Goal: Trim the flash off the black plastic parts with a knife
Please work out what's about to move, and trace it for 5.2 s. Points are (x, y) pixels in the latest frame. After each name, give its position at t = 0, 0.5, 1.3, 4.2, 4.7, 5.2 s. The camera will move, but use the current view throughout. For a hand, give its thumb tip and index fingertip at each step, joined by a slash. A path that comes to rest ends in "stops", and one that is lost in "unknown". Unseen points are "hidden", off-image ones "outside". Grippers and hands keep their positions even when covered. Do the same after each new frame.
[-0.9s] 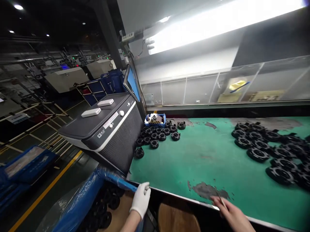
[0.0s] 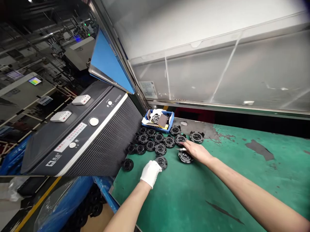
left hand: (163, 169)/(160, 164) (163, 173)/(162, 169) (159, 158)/(158, 153) outside outside (159, 147)/(155, 143)

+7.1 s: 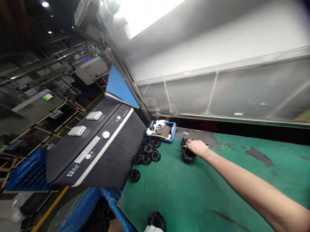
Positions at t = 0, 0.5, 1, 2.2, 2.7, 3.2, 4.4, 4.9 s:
small metal trimming knife: (185, 146) outside hidden hidden hidden hidden (165, 150) (160, 155)
round black plastic part: (188, 155) outside hidden hidden hidden hidden hidden hidden
round black plastic part: (186, 142) outside hidden hidden hidden hidden hidden hidden
round black plastic part: (156, 222) outside hidden hidden hidden hidden hidden hidden
round black plastic part: (135, 175) (135, 175) (135, 175) (135, 175) (135, 175) (135, 175) (147, 174) (154, 170)
right hand: (183, 150)/(182, 145) outside unknown

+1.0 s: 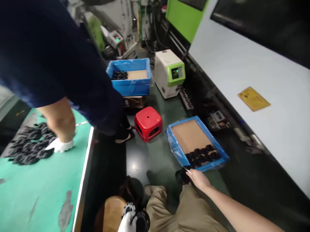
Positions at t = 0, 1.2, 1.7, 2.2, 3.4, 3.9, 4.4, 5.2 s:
small metal trimming knife: (187, 170) (201, 149) hidden hidden outside outside outside (69, 220)
round black plastic part: (182, 177) (203, 147) hidden hidden hidden hidden hidden hidden
round black plastic part: (136, 216) (192, 148) hidden hidden hidden hidden hidden hidden
round black plastic part: outside outside outside outside outside outside outside (58, 225)
round black plastic part: hidden hidden hidden hidden hidden outside outside (77, 229)
left hand: (138, 219)/(139, 211) (194, 155)/(193, 153) (149, 177)/(144, 176) outside outside outside outside outside
right hand: (186, 178)/(188, 174) (200, 151)/(202, 151) unknown

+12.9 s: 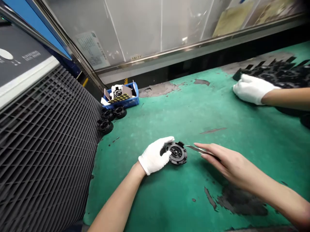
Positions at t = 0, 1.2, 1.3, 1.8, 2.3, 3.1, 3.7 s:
small metal trimming knife: (199, 150) (186, 151) (186, 150) (186, 151) (187, 153) (193, 152) (188, 157)
round black plastic part: (177, 153) (177, 156) (177, 156) (177, 156) (177, 156) (177, 155) (181, 161)
left hand: (169, 154)/(173, 139) (191, 176)/(178, 155) (189, 179)/(178, 155) (190, 177)/(181, 152) (191, 175)/(181, 152) (190, 177)/(175, 149) (193, 185)/(181, 155)
right hand: (202, 157)/(193, 148) (196, 151)/(189, 148) (196, 150)/(189, 148) (197, 153)/(190, 151) (202, 155)/(190, 151) (202, 156)/(195, 153) (214, 167)/(190, 154)

